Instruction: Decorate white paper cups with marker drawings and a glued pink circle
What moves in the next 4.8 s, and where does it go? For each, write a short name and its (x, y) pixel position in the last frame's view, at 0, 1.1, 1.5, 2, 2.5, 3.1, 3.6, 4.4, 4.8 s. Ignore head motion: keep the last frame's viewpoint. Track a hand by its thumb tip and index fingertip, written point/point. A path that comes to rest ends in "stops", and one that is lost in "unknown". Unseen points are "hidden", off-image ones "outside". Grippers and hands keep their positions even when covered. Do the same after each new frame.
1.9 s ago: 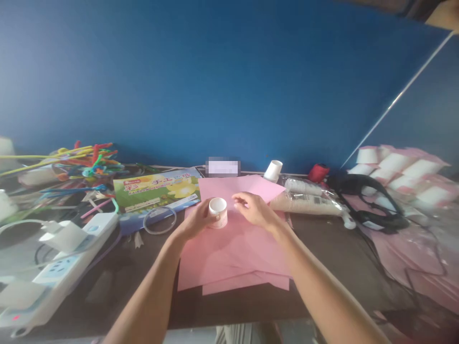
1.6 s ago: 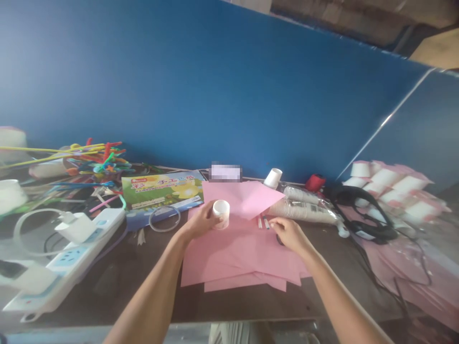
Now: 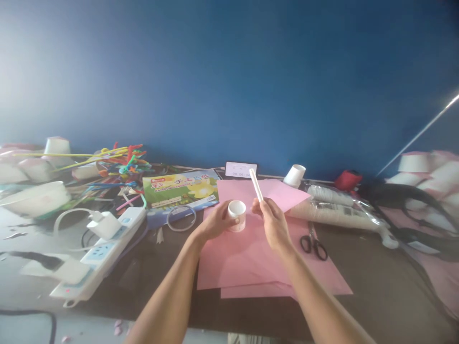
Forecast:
white marker with teal band: (256, 186) (232, 205) (231, 205) (231, 205) (230, 204) (236, 205) (233, 206) (228, 206) (224, 204)
translucent marker cap: hidden (254, 216) (253, 217) (253, 217) (253, 216) (262, 215) (257, 219) (251, 219) (271, 212)
left hand: (239, 219)/(238, 205) (223, 199)/(229, 199) (222, 198)/(227, 199) (219, 197)/(224, 198) (219, 196)/(223, 197) (222, 197)/(229, 198) (226, 200)/(229, 200) (223, 200)/(230, 203) unknown
right hand: (262, 200)/(255, 202) (255, 213)/(256, 230) (254, 216)/(260, 231) (251, 219)/(254, 228) (251, 219)/(252, 221) (258, 216)/(257, 219) (260, 216)/(260, 234) (247, 221)/(251, 232) (265, 212)/(265, 214)

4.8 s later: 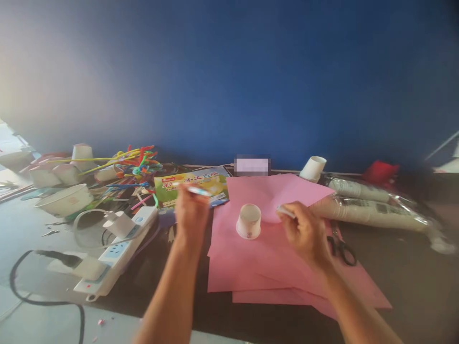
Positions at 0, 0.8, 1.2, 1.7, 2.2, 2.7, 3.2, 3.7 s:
white marker with teal band: (232, 203) (222, 197) (227, 198) (245, 212) (249, 214) (303, 214) stops
translucent marker cap: (285, 211) (277, 222) (272, 227) (272, 227) (272, 227) hidden hidden hidden
right hand: (278, 211)/(278, 213) (271, 209)/(265, 206) (277, 205)/(270, 198) (262, 224)/(256, 216) (251, 227)/(255, 230) (282, 207)/(281, 203) (287, 202)/(284, 197) (287, 203)/(285, 197)

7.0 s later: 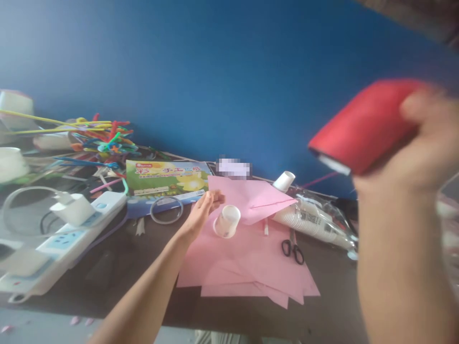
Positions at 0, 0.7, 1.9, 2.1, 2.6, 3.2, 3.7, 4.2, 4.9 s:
white paper cup: (227, 221) (230, 219) (203, 197) stops
white marker with teal band: hidden (279, 207) (241, 211) (241, 211) (241, 212) (250, 211) (265, 204) (256, 207) (255, 210)
red thread spool: hidden (260, 203) (227, 211) (227, 212) (227, 216) (229, 215) (232, 215) (233, 215) (231, 218)
left hand: (210, 192)/(221, 192) (233, 231)/(234, 201) (210, 199)/(198, 180) (213, 196)/(207, 178) (231, 217)/(232, 199) (229, 213)/(234, 206) (230, 215)/(234, 204) (229, 217)/(234, 204) (227, 212)/(236, 204)

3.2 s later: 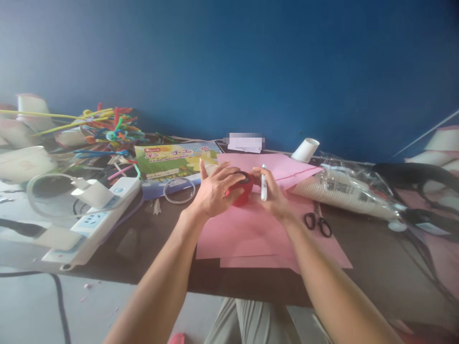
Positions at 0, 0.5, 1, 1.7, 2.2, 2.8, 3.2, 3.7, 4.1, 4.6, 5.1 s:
white marker with teal band: (264, 184) (282, 175) (271, 180) (270, 183) (263, 188) (261, 189) (262, 191) (261, 189) (262, 189) (262, 190) (271, 180)
right hand: (247, 194)/(254, 171) (283, 166)/(271, 166) (266, 171)/(260, 174) (267, 174)/(257, 177) (252, 191)/(252, 178) (248, 197)/(249, 178) (248, 198)/(250, 179) (249, 198)/(250, 178) (250, 199)/(250, 178) (249, 198)/(249, 179) (266, 175)/(259, 173)

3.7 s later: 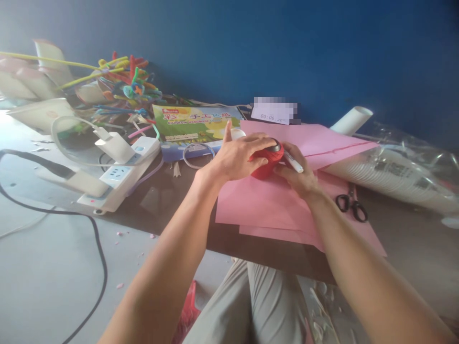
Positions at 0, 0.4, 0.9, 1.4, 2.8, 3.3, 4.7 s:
white marker with teal band: (290, 159) (290, 159) (290, 160) (303, 149) (299, 152) (297, 153) (314, 155)
right hand: (274, 167)/(277, 146) (274, 168)/(276, 146) (274, 168)/(276, 147) (298, 142)/(288, 140) (294, 148)/(288, 157) (291, 151)/(285, 157) (302, 154)/(300, 163)

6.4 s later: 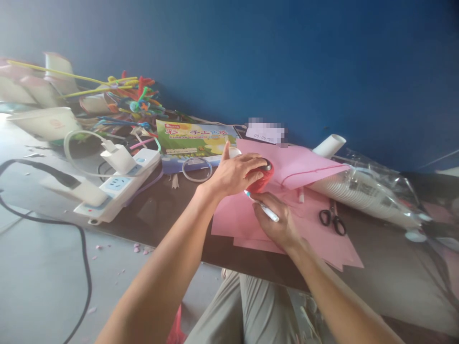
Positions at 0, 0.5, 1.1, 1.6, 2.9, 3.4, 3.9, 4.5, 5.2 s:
white paper cup: (235, 153) (235, 153) (235, 153) (235, 153) hidden (240, 158) (228, 138) (198, 139) (198, 139)
white marker with teal band: (263, 206) (284, 204) (309, 202) (288, 160) (276, 165) (276, 163) (276, 164) (276, 163) (281, 161)
left hand: (261, 171)/(269, 166) (262, 171)/(269, 166) (262, 170)/(269, 167) (261, 168)/(269, 166) (255, 169)/(269, 163) (238, 167)/(247, 152) (226, 143)/(232, 132) (239, 149)/(248, 149) (254, 164)/(268, 169)
right hand: (258, 204)/(249, 197) (275, 201)/(269, 198) (308, 198)/(294, 192) (278, 163)/(278, 145) (267, 171)/(264, 155) (266, 171)/(264, 155) (267, 170)/(263, 155) (267, 170)/(263, 155) (270, 166)/(269, 151)

